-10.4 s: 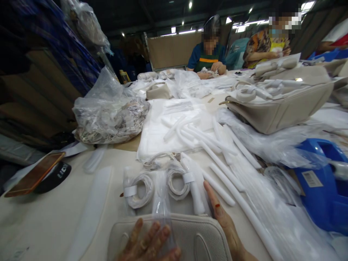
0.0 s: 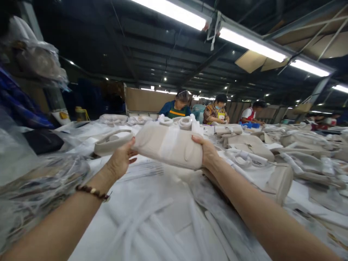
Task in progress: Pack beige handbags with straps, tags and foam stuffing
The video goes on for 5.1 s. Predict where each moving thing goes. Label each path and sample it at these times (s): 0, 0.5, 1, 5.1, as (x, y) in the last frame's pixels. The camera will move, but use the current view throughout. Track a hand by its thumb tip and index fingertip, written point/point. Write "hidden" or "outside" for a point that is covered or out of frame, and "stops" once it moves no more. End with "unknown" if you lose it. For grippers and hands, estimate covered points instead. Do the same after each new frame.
beige handbag with wrapped straps: (169, 145) (178, 149) (188, 153) (188, 153)
beige handbag with wrapped straps: (256, 178) (256, 178) (253, 185) hidden
left hand: (137, 141)/(138, 145) (179, 191)/(176, 188) (221, 167)/(223, 176) unknown

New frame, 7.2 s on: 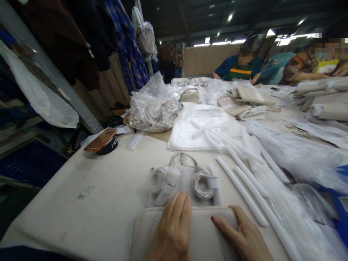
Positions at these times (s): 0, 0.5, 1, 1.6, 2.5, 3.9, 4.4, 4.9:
beige handbag with wrapped straps: (190, 226) (185, 219) (181, 213) (181, 214) (181, 216) hidden hidden hidden
left hand: (178, 220)/(189, 197) (186, 169)/(194, 170) (189, 168)/(196, 165) (163, 181)/(164, 162) (164, 167)/(160, 163) unknown

